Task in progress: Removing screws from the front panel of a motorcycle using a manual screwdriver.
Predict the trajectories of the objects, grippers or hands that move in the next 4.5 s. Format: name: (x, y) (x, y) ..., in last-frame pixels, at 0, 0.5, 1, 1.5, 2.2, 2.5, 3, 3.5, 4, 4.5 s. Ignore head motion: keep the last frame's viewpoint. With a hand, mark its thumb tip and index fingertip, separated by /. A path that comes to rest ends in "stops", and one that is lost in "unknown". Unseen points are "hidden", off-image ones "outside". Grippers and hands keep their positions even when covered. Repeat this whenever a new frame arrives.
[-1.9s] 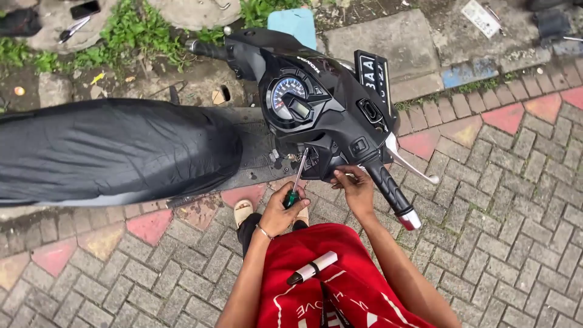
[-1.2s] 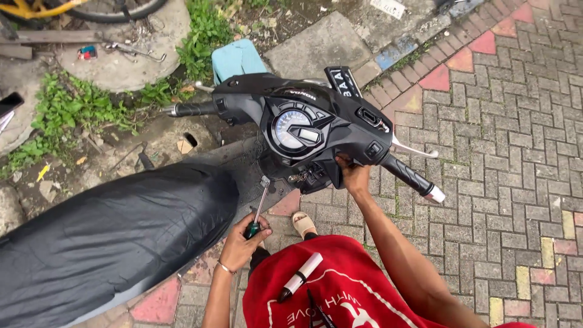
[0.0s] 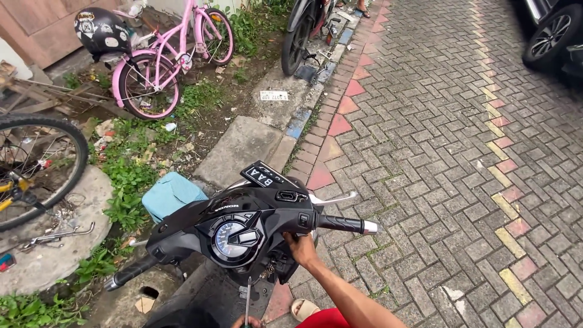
green-handled screwdriver: (247, 310) (241, 317) (237, 306) (239, 310) (293, 295) (301, 307) (334, 276) (297, 267) (290, 267) (283, 266)
left hand: (265, 326)/(259, 316) outside/(252, 326) (256, 319)/(250, 316) (255, 324)/(250, 324) (308, 304)/(306, 300) (306, 292)/(295, 280) (295, 279)/(301, 275) (268, 283)/(277, 282) (299, 291)/(282, 277) (280, 290)/(270, 277)
right hand: (284, 234)/(285, 230) (284, 233)/(286, 228) (284, 235)/(285, 233) (283, 231)/(285, 225) outside/(290, 324) outside/(304, 312) (345, 295)/(337, 274) (295, 283)/(290, 272) (299, 271)/(284, 264) (302, 252)/(299, 238)

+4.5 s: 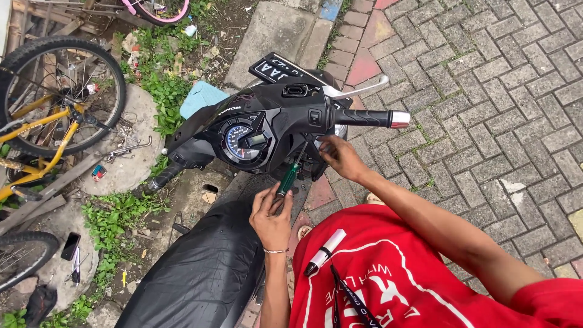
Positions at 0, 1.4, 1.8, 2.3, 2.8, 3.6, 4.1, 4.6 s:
green-handled screwdriver: (292, 171) (288, 167) (287, 160) (289, 159) (293, 157) (287, 155) (282, 153) (293, 165)
left hand: (290, 194)/(279, 183) (290, 182)/(279, 172) (286, 171)/(275, 161) (285, 177)/(281, 157) (287, 174)/(289, 153) (292, 166)/(277, 159) (287, 157)/(274, 163) (299, 173)/(286, 169)
right hand: (322, 156)/(318, 141) (310, 146)/(323, 152) (312, 144)/(321, 143) (311, 145)/(318, 144) (308, 143)/(315, 141) (311, 149)/(315, 145) (309, 143)/(317, 142) (308, 144)/(317, 145)

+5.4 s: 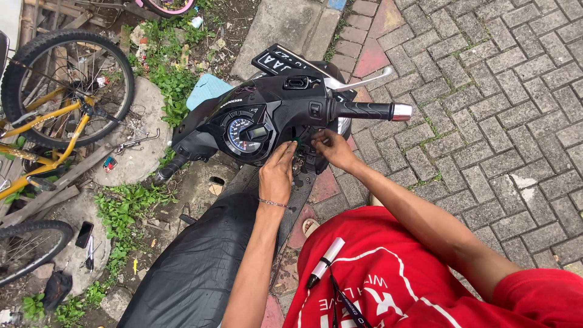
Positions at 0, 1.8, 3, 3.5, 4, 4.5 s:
green-handled screwdriver: (297, 143) (296, 143) (290, 143) (288, 155) (289, 159) (277, 158)
right hand: (314, 145)/(314, 139) (303, 144)/(293, 149) (293, 146)/(292, 148) (285, 155)/(290, 161) (291, 151)/(291, 158) (286, 144)/(282, 154)

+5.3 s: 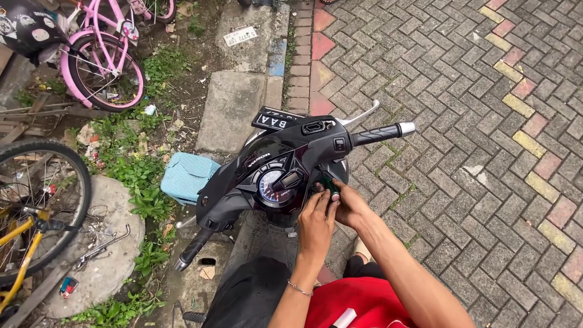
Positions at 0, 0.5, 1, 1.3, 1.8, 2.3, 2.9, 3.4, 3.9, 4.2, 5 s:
green-handled screwdriver: (326, 179) (335, 182) (327, 184) (329, 185) (330, 181) (327, 186) (327, 191) (331, 190) (337, 191) (335, 195) (331, 194)
left hand: (338, 203)/(331, 191) (337, 212)/(326, 197) (336, 205)/(329, 193) (331, 205)/(337, 190) (338, 201)/(335, 189) (342, 211)/(332, 196) (338, 213)/(331, 196) (340, 216)/(342, 202) (342, 220)/(348, 201) (339, 219)/(339, 203) (345, 217)/(348, 208)
right hand: (328, 176)/(326, 186) (334, 178)/(330, 185) (331, 177)/(324, 187) (331, 179)/(329, 189) (334, 177)/(328, 189) (327, 180)/(326, 191) (330, 189)/(328, 195) (330, 188)/(327, 196) (330, 185)/(328, 195) (333, 188)/(330, 197) (332, 194)/(329, 202)

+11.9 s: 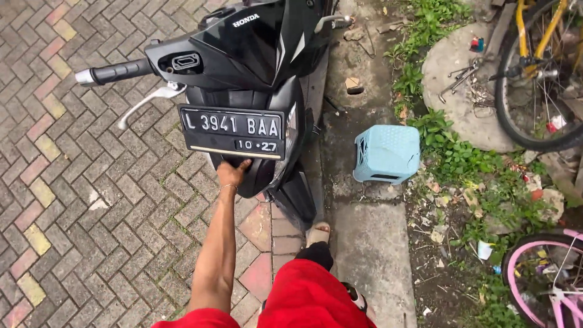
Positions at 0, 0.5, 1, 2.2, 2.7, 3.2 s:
green-handled screwdriver: hidden hidden (489, 150) (327, 6) hidden hidden
black scooter handlebar with speedometer: (251, 23) (251, 23) (251, 23) (239, 24) hidden hidden
left hand: (251, 161)/(234, 166) (246, 159)/(234, 168) (249, 164)/(237, 173) (242, 157)/(231, 169) (242, 158)/(235, 171) (234, 151)/(230, 166)

